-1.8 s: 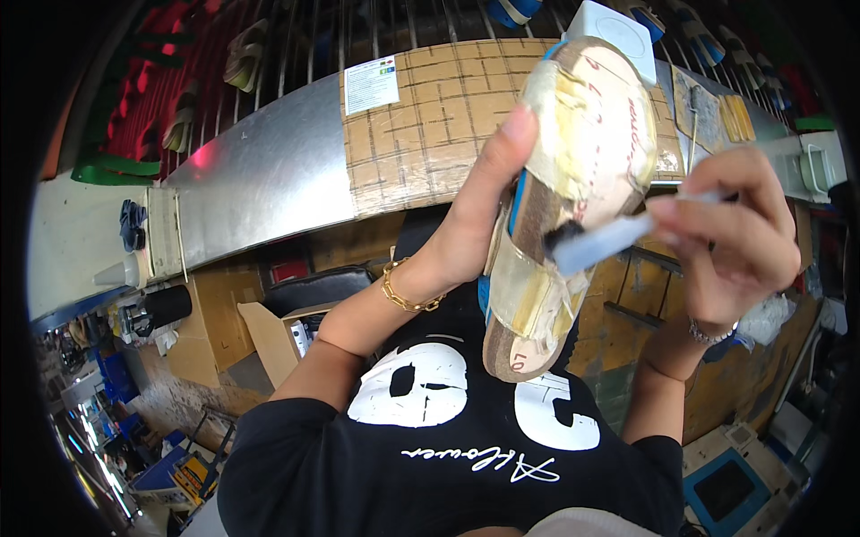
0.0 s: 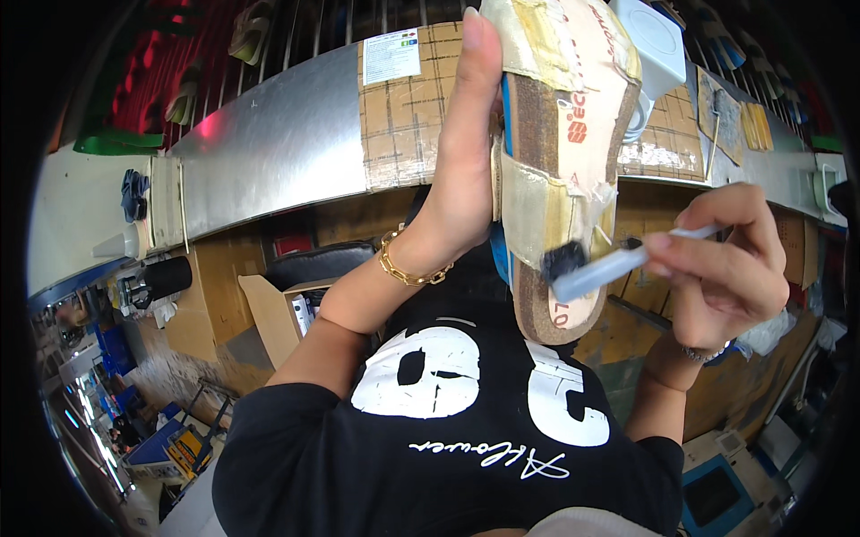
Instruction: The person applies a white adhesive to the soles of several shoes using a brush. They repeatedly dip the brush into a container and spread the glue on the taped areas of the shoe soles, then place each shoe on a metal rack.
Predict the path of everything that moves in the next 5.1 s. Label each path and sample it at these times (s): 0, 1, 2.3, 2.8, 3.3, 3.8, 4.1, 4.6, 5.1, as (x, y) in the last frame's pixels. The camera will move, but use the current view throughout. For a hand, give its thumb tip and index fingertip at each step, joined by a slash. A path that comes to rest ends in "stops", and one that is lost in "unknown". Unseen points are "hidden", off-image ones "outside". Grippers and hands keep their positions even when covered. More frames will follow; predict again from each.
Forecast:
blue cork-soled sandal with cream straps: (562, 154) (459, 72) (553, 165) (563, 112) outside outside stops
pale blue glue brush with black bristles: (625, 260) (608, 235) (595, 274) (640, 59) (681, 135) (665, 117) (686, 123) stops
left hand: (460, 9)/(578, 27) (292, 87)/(336, 13) (544, 35)/(605, 84) (474, 34)/(542, 55) outside outside (574, 74)/(600, 89) (600, 115)/(607, 152) (603, 169)/(606, 149)
right hand: (646, 264)/(653, 232) (608, 243)/(628, 217) (600, 271)/(604, 246) (652, 88)/(653, 75) (694, 141)/(694, 136) (664, 118)/(671, 105) (724, 154)/(646, 81) (659, 193)/(633, 143) (627, 175)/(628, 141)

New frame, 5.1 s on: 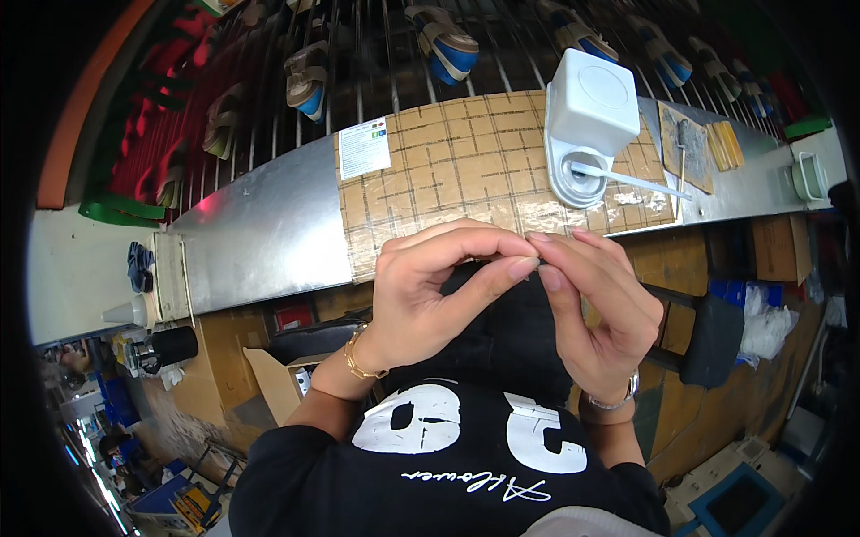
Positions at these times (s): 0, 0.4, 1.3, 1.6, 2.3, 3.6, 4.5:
left hand: (520, 271)/(524, 249) (520, 288)/(532, 261) (519, 268)/(511, 198) (527, 299)/(521, 286) (524, 277)/(480, 172) (516, 248)/(526, 253) (524, 243)/(529, 217)
right hand: (545, 269)/(539, 242) (544, 272)/(543, 248) (546, 265)/(548, 239) (540, 287)/(542, 260) (549, 268)/(550, 237) (555, 255)/(527, 226) (540, 272)/(531, 230)

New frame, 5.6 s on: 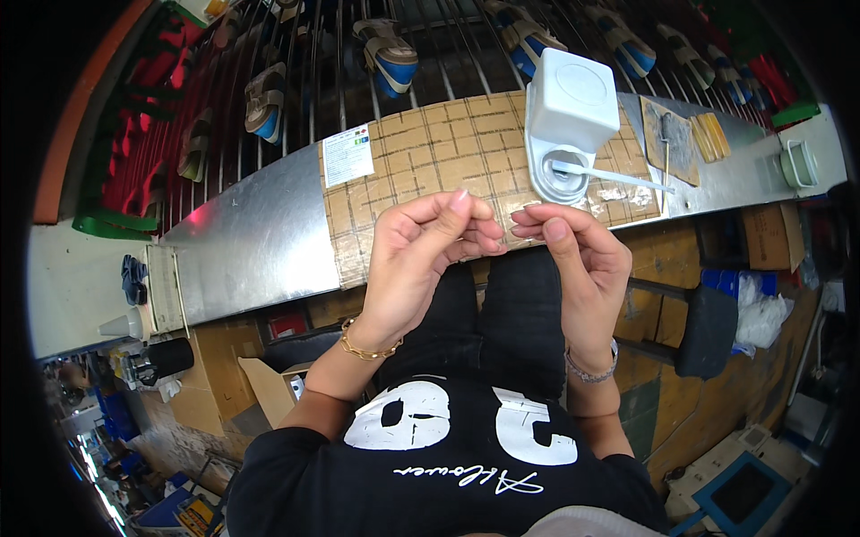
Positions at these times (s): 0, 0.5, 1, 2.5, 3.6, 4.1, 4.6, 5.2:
blue cork-soled sandal marked 38: (387, 56) (387, 56) (365, 59) (488, 265) (523, 286) (520, 288) (497, 273) (505, 283)
pale blue glue brush with black bristles: (611, 177) (611, 177) (624, 168) (625, 222) (597, 292) (586, 342) (559, 311) (560, 357)
left hand: (465, 202)/(485, 215) (418, 29)/(391, 38) (352, 44)/(358, 48) (475, 265)/(431, 186) (488, 271)/(446, 196) (489, 257)/(448, 191) (477, 226)/(430, 169) (484, 217)/(454, 167)
right hand: (547, 223)/(529, 208) (619, 194)/(623, 168) (623, 186)/(619, 166) (651, 223)/(669, 200) (648, 238)/(653, 214) (645, 267)/(638, 246) (625, 264)/(639, 236) (616, 301)/(637, 281)

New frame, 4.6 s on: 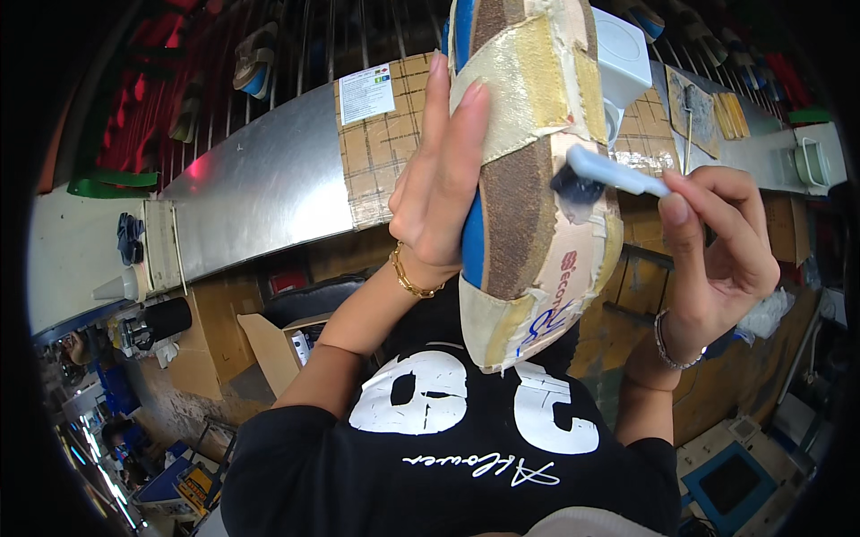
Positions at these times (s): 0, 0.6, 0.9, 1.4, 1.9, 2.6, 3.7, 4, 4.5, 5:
blue cork-soled sandal marked 38: (535, 175) (540, 183) (546, 180) (562, 183) (572, 193) (567, 168) (567, 169) (556, 153) (542, 173) (540, 200)
pale blue glue brush with black bristles: (634, 180) (638, 233) (625, 268) (649, 243) (643, 285) (639, 226) (636, 283) (604, 344) (625, 325) (641, 300)
left hand: (498, 153)/(454, 78) (505, 144)/(479, 82) (512, 135)/(489, 79) (530, 133)/(495, 64) (534, 142)/(509, 70) (566, 127)/(499, 41) (562, 140)/(512, 38) (547, 132)/(499, 36) (549, 153)/(521, 67) (558, 159)/(552, 76)
right hand: (655, 203)/(672, 171) (644, 242)/(672, 216) (629, 276)/(654, 255) (652, 253)/(681, 229) (670, 275)/(681, 243) (654, 240)/(673, 213) (642, 301)/(669, 267) (628, 324)/(642, 317) (630, 308)/(649, 291) (645, 289)/(664, 264)

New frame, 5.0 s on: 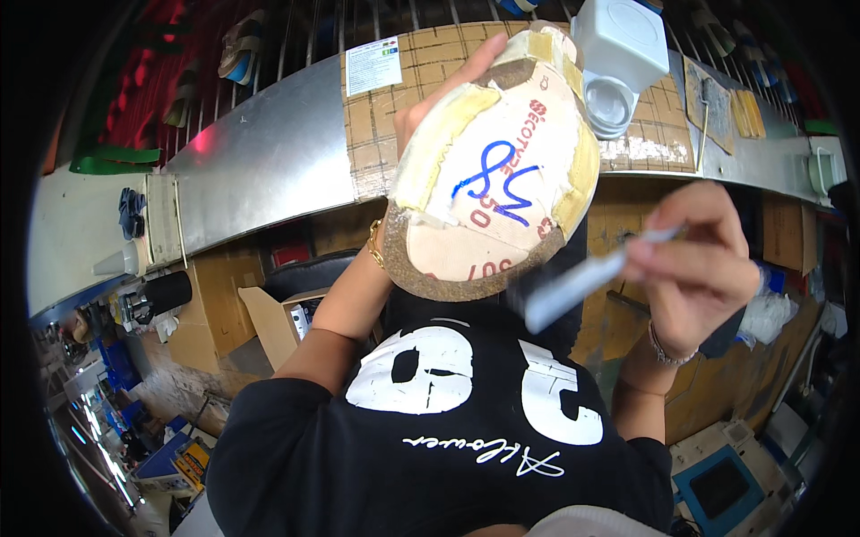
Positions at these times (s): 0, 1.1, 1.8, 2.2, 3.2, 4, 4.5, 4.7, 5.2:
blue cork-soled sandal marked 38: (497, 168) (411, 134) (550, 151) (568, 152) (563, 170) (509, 143) (521, 151) (515, 153) (514, 159)
pale blue glue brush with black bristles: (598, 273) (636, 134) (625, 122) (662, 90) (643, 188) (591, 135) (609, 146) (606, 178) (599, 219)
left hand: (520, 127)/(504, 43) (318, 80)/(466, 66) (482, 95)/(566, 121) (520, 151)/(562, 137) (500, 79)/(588, 116) (400, 32)/(527, 39) (415, 26)/(543, 38) (393, 20)/(559, 32) (410, 21)/(551, 42)
right hand: (607, 261)/(621, 231) (650, 134)/(647, 135) (644, 140)/(657, 110) (697, 131)/(707, 102) (668, 197)/(680, 165) (620, 157)/(626, 126) (630, 156)/(644, 126) (633, 187)/(634, 154) (639, 225)/(625, 191)

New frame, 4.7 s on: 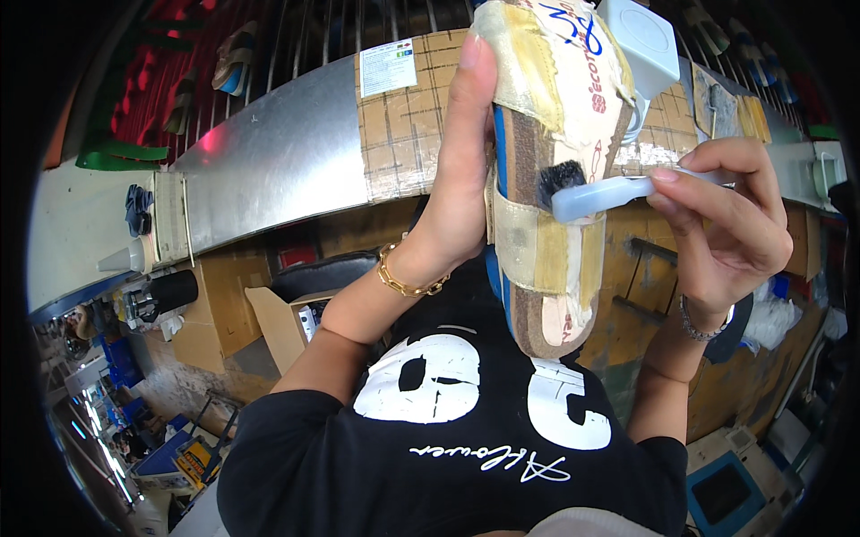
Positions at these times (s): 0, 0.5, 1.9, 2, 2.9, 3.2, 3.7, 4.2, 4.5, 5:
blue cork-soled sandal marked 38: (551, 164) (545, 168) (529, 142) (521, 133) hidden hidden hidden (513, 142) (420, 104) (307, 16)
pale blue glue brush with black bristles: (632, 189) (623, 229) (625, 233) (629, 228) (592, 267) (592, 285) (596, 271) (598, 87) (597, 115) (656, 149)
left hand: (443, 23)/(590, 45) (454, 26)/(579, 53) (413, 46)/(521, 50) (391, 54)/(501, 45) unknown
right hand: (654, 198)/(659, 169) (659, 234)/(649, 202) (638, 235)/(640, 205) (641, 239)/(647, 205) (612, 270)/(604, 243) (600, 271)/(601, 254) (604, 268)/(602, 250) (631, 93)/(625, 72) (614, 127)/(608, 105) (657, 157)/(655, 137)

